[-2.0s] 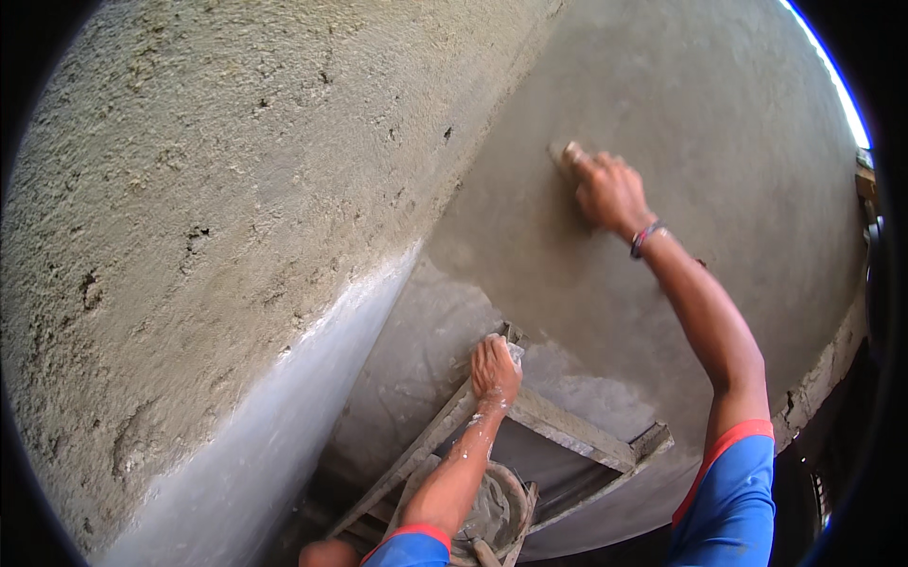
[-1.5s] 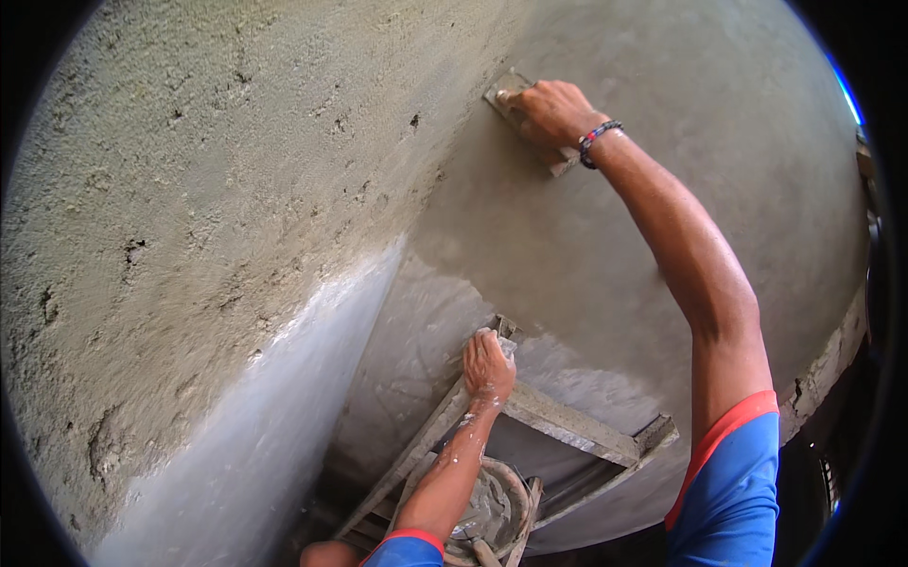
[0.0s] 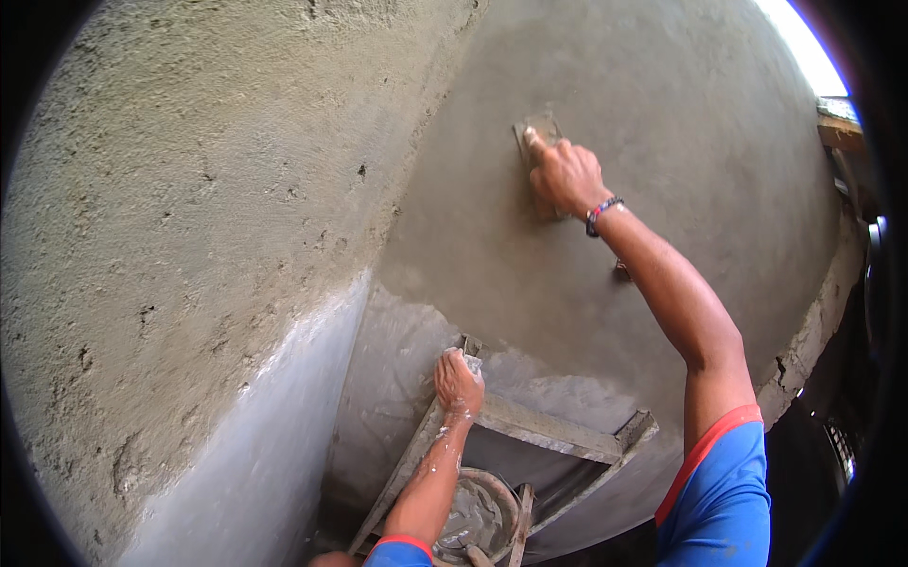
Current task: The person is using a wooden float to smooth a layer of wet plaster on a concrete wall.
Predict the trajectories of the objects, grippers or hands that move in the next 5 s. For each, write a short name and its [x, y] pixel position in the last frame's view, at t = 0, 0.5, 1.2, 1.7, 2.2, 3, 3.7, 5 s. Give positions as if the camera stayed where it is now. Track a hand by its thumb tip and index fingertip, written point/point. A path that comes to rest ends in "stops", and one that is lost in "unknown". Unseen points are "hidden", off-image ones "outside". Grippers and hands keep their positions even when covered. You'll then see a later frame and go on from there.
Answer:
rectangular wooden plastering float: [546, 166] [572, 179] [539, 363] [558, 555] [507, 530] [438, 529] [502, 529] [531, 293]
left hand: [467, 365]/[458, 352] [469, 365]/[460, 352] [466, 361]/[457, 347] [459, 360]/[446, 350] [458, 349]/[451, 344] [452, 355]/[431, 339] [456, 363]/[442, 349] [454, 368]/[442, 353]
right hand: [550, 162]/[542, 129] [581, 179]/[562, 145] [541, 371]/[525, 344] [557, 547]/[545, 537] [517, 522]/[508, 518] [448, 520]/[440, 519] [529, 503]/[492, 496] [532, 308]/[556, 273]

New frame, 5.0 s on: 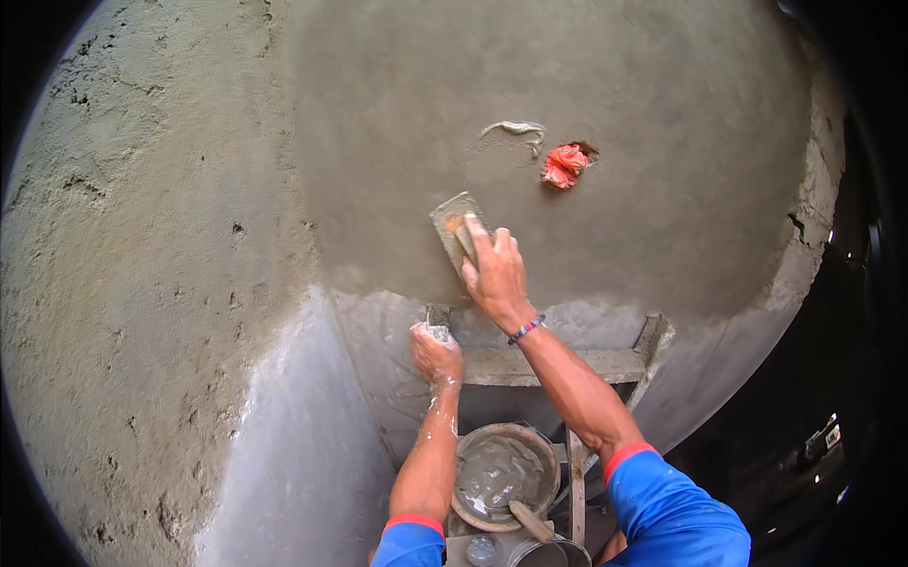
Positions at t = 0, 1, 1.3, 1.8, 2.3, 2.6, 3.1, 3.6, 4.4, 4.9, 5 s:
rectangular wooden plastering float: [467, 242] [424, 221] [519, 154] [411, 179] [553, 68] [542, 142] [501, 129] [539, 171] [623, 113] [594, 134] [622, 161]
right hand: [476, 256]/[483, 212] [433, 226]/[446, 190] [513, 151]/[551, 126] [417, 176]/[429, 128] [553, 62]/[557, 34] [543, 126]/[574, 116] [498, 122]/[524, 106] [546, 159]/[531, 135] [630, 120]/[617, 89] [606, 144]/[591, 127] [628, 173]/[614, 156]

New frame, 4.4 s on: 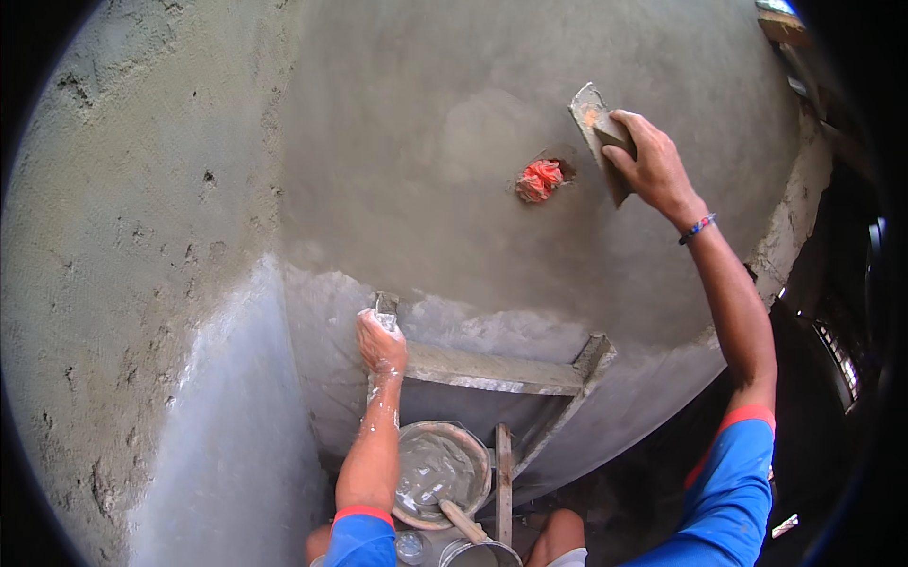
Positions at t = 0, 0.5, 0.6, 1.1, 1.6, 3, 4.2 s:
rectangular wooden plastering float: [606, 142] [572, 156] [593, 186] [567, 105] [608, 222] [528, 150] [402, 145]
right hand: [611, 149]/[606, 119] [581, 167]/[571, 148] [596, 198]/[586, 179] [590, 114]/[567, 91] [618, 227]/[601, 212] [538, 139]/[565, 139] [408, 130]/[414, 105]

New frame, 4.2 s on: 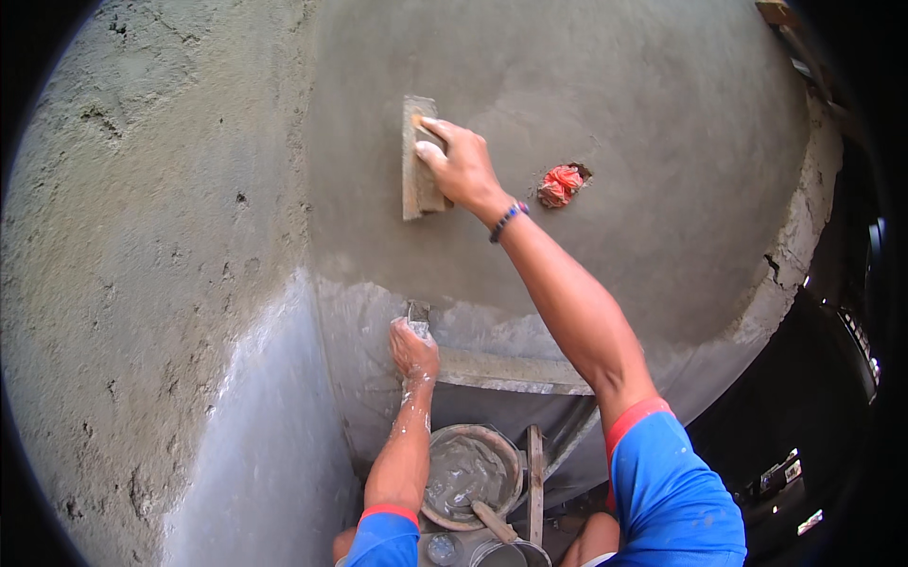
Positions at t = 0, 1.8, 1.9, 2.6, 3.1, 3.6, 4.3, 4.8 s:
rectangular wooden plastering float: [423, 157] [503, 189] [480, 199] [417, 178] [571, 171] [403, 93] [575, 139] [643, 187]
right hand: [428, 143]/[431, 117] [502, 185]/[517, 161] [480, 195]/[491, 171] [434, 164]/[439, 139] [585, 157]/[602, 155] [425, 77]/[445, 57] [585, 148]/[556, 127] [650, 193]/[644, 148]

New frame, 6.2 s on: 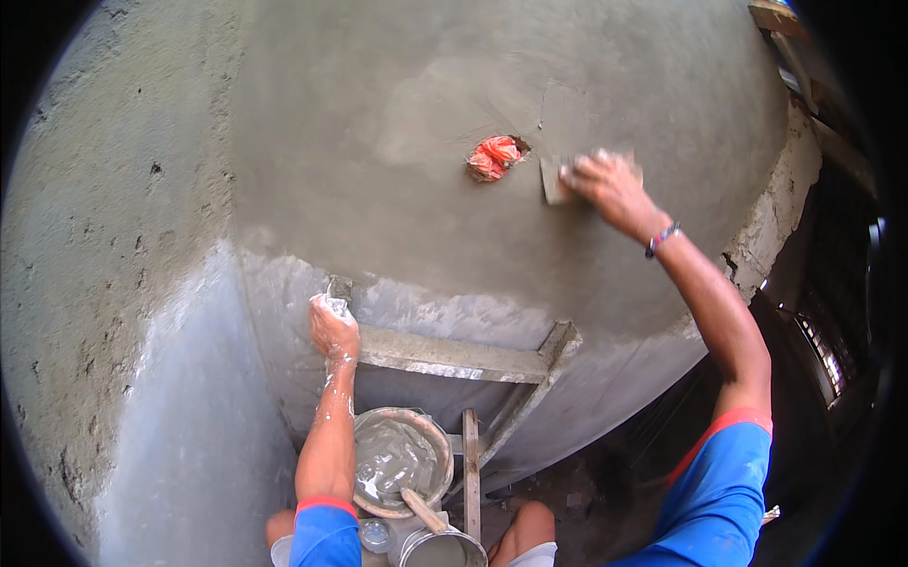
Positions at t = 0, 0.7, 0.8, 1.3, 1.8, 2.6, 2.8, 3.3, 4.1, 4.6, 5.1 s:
rectangular wooden plastering float: [587, 177] [566, 211] [561, 250] [554, 234] [579, 160] [599, 179] [645, 145] [607, 180] [539, 334] [510, 419] [619, 215]
right hand: [593, 185]/[567, 167] [564, 215]/[542, 200] [563, 253]/[545, 239] [562, 238]/[549, 210] [586, 172]/[573, 150] [603, 198]/[595, 170] [643, 151]/[641, 127] [609, 189]/[605, 160] [551, 333]/[542, 308] [524, 414]/[510, 403] [612, 219]/[629, 202]

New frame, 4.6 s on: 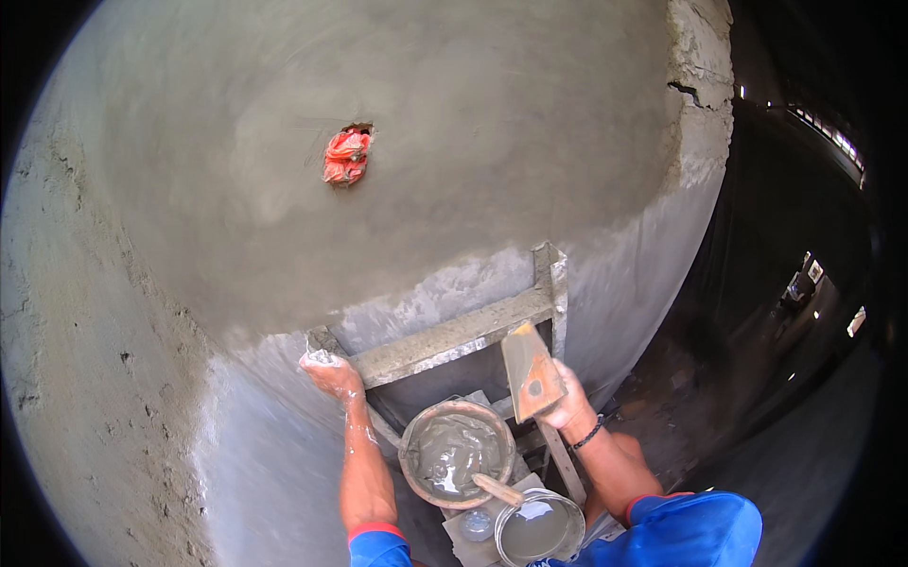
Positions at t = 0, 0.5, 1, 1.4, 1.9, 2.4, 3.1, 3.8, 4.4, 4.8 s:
rectangular wooden plastering float: [532, 373] [519, 116] [458, 187] [437, 179] [429, 229] [447, 185] [429, 243] [394, 280] [402, 278] [434, 305]
right hand: [544, 361]/[525, 357] [513, 126]/[522, 96] [469, 197]/[461, 164] [454, 182]/[441, 153] [441, 255]/[425, 229] [456, 215]/[443, 182] [439, 256]/[427, 231] [399, 268]/[386, 259] [417, 279]/[394, 264] [444, 303]/[427, 288]

